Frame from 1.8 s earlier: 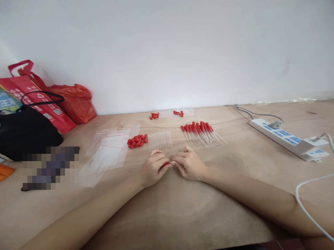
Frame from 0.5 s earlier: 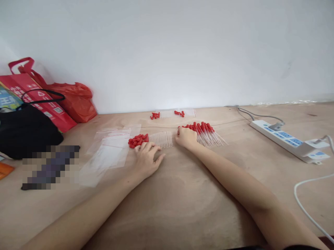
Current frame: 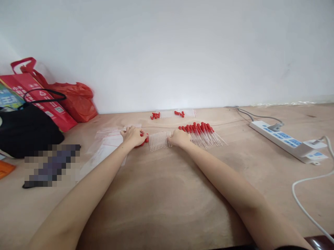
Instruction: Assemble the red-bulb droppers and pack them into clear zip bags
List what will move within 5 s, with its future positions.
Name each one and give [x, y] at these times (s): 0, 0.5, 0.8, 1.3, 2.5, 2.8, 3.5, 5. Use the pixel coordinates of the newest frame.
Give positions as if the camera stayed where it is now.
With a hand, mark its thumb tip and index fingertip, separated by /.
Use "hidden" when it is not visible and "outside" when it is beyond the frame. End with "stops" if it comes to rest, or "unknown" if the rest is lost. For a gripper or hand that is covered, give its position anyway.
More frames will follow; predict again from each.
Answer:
red rubber bulb: hidden hidden [155, 138] [168, 155] [169, 162] [168, 159] [182, 126] hidden
clear dropper tube: [171, 140] [172, 138] [180, 141] [176, 154] [176, 161] [175, 158] [183, 134] hidden
clear dropper tube: hidden hidden [171, 138] [171, 138] [171, 138] [171, 138] [171, 138] [182, 141]
right hand: [169, 138]/[173, 137] [171, 137]/[174, 140] [182, 142]/[180, 142] [186, 156]/[177, 154] [178, 161]/[178, 164] [177, 160]/[178, 162] [182, 132]/[183, 132] [189, 147]/[183, 143]

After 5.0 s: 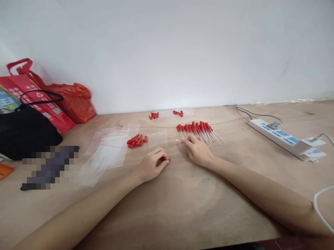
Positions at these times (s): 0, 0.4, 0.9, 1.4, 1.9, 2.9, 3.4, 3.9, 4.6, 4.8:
red rubber bulb: [168, 160] [169, 159] [168, 158] [168, 161] [168, 163] [182, 127] hidden hidden hidden hidden
clear dropper tube: [181, 141] [176, 155] [176, 157] [175, 160] [174, 162] [184, 135] hidden hidden hidden hidden
red rubber bulb: hidden hidden hidden hidden hidden hidden hidden [141, 141] [167, 158] [166, 159]
clear dropper tube: [166, 138] [166, 138] [166, 138] [166, 138] [166, 138] [166, 138] [166, 139] [164, 134] [184, 152] [180, 155]
left hand: [168, 160]/[168, 162] [169, 159]/[171, 158] [169, 158]/[170, 159] [170, 160]/[171, 162] [171, 162]/[171, 164] [167, 159]/[167, 158] [143, 139]/[140, 139] [146, 140]/[143, 140] [162, 159]/[164, 159] [165, 162]/[167, 155]
right hand: [188, 147]/[182, 143] [183, 156]/[178, 154] [184, 158]/[175, 156] [180, 160]/[177, 162] [176, 162]/[178, 166] [183, 132]/[183, 131] [166, 136]/[170, 137] [165, 135]/[167, 137] [191, 153]/[190, 154] [188, 155]/[186, 156]

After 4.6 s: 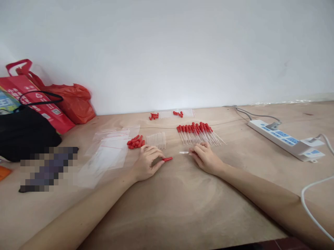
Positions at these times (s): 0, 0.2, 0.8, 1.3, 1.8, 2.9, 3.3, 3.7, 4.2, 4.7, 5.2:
red rubber bulb: [168, 159] [167, 160] [169, 157] [169, 161] [168, 158] [186, 127] hidden hidden hidden hidden hidden
clear dropper tube: [185, 153] [181, 156] [178, 157] [178, 160] [176, 158] hidden hidden hidden hidden hidden hidden
red rubber bulb: hidden hidden hidden hidden hidden hidden hidden hidden [139, 141] [139, 141] [173, 164]
clear dropper tube: hidden hidden hidden hidden hidden [165, 139] [165, 140] [164, 140] [176, 138] [191, 146] [186, 148]
left hand: [163, 160]/[165, 160] [166, 162]/[167, 156] [171, 157]/[172, 158] [173, 161]/[173, 163] [171, 159]/[171, 160] [167, 156]/[166, 156] [144, 141]/[139, 142] [144, 144]/[140, 143] [143, 143]/[140, 143] [140, 142]/[139, 145] [170, 159]/[170, 163]
right hand: [191, 154]/[190, 155] [188, 155]/[187, 157] [186, 158]/[179, 156] [186, 160]/[180, 161] [178, 161]/[178, 163] [185, 132]/[185, 132] [164, 136]/[169, 138] [163, 137]/[166, 139] [178, 142]/[180, 144] [191, 147]/[194, 149] [189, 151]/[191, 153]

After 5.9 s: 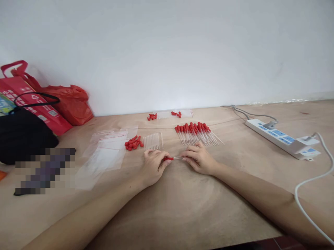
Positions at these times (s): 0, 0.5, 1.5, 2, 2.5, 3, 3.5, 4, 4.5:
red rubber bulb: [169, 158] [168, 160] [167, 166] [170, 152] [192, 127] hidden hidden hidden hidden
red rubber bulb: hidden hidden hidden hidden hidden hidden [135, 142] [169, 159] [169, 159]
clear dropper tube: [162, 141] [162, 141] [162, 141] [162, 141] [162, 141] [162, 141] [161, 140] [179, 143] [179, 155]
left hand: [169, 160]/[170, 160] [170, 159]/[171, 162] [173, 165]/[171, 167] [168, 159]/[169, 151] [168, 161]/[169, 160] [151, 146]/[149, 143] [137, 141]/[133, 144] [165, 161]/[167, 159] [170, 159]/[172, 160]
right hand: [184, 159]/[180, 158] [182, 161]/[176, 159] [179, 163]/[179, 167] [183, 155]/[180, 156] [192, 131]/[192, 128] [168, 137]/[171, 138] [160, 137]/[164, 140] [185, 147]/[182, 146] [186, 158]/[181, 157]

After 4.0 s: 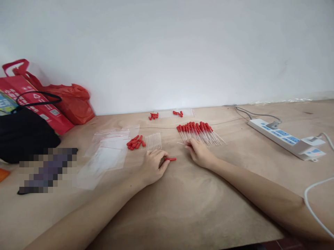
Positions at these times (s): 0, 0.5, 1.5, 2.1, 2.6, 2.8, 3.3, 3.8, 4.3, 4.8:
red rubber bulb: [171, 159] [172, 158] [172, 164] [172, 165] [201, 128] [203, 127] hidden hidden hidden hidden
clear dropper tube: [182, 143] [183, 155] [181, 163] [179, 163] [206, 137] hidden hidden hidden hidden hidden
red rubber bulb: hidden hidden hidden hidden hidden hidden hidden [139, 144] [154, 140] [169, 159]
clear dropper tube: hidden hidden [161, 140] [161, 140] [161, 140] [161, 140] [161, 140] [159, 140] [163, 132] [182, 151]
left hand: [168, 161]/[170, 159] [173, 159]/[174, 160] [176, 164]/[175, 166] [176, 164]/[175, 166] [171, 162]/[174, 155] [172, 163]/[175, 159] [166, 155]/[166, 154] [145, 144]/[141, 144] [152, 142]/[151, 142] [172, 163]/[170, 154]
right hand: [187, 146]/[184, 146] [189, 158]/[183, 157] [186, 163]/[182, 164] [180, 165]/[180, 166] [201, 132]/[200, 131] [201, 130]/[200, 129] [178, 137]/[178, 138] [159, 138]/[163, 141] [165, 136]/[166, 140] [189, 154]/[184, 151]

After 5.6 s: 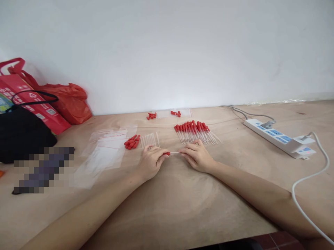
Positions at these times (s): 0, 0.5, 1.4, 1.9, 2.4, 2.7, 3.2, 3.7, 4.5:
red rubber bulb: [167, 153] [167, 156] [168, 162] [183, 129] [184, 126] hidden hidden hidden hidden
clear dropper tube: [175, 153] [175, 155] [175, 161] [188, 136] hidden hidden hidden hidden hidden
red rubber bulb: hidden hidden hidden hidden hidden hidden [134, 137] [148, 133] [167, 151]
clear dropper tube: [158, 139] [158, 139] [158, 139] [158, 139] [158, 139] [158, 139] [155, 137] [165, 131] [177, 149]
left hand: [167, 154]/[169, 154] [168, 156]/[169, 158] [171, 162]/[171, 163] [164, 154]/[165, 149] [165, 157]/[165, 158] [154, 143]/[152, 142] [140, 138]/[136, 139] [146, 138]/[146, 137] [166, 151]/[167, 151]
right hand: [184, 155]/[178, 154] [182, 157]/[176, 155] [178, 160]/[178, 163] [186, 136]/[183, 135] [183, 130]/[184, 129] [170, 134]/[171, 135] [156, 139]/[158, 139] [170, 137]/[170, 137] [184, 152]/[182, 151]

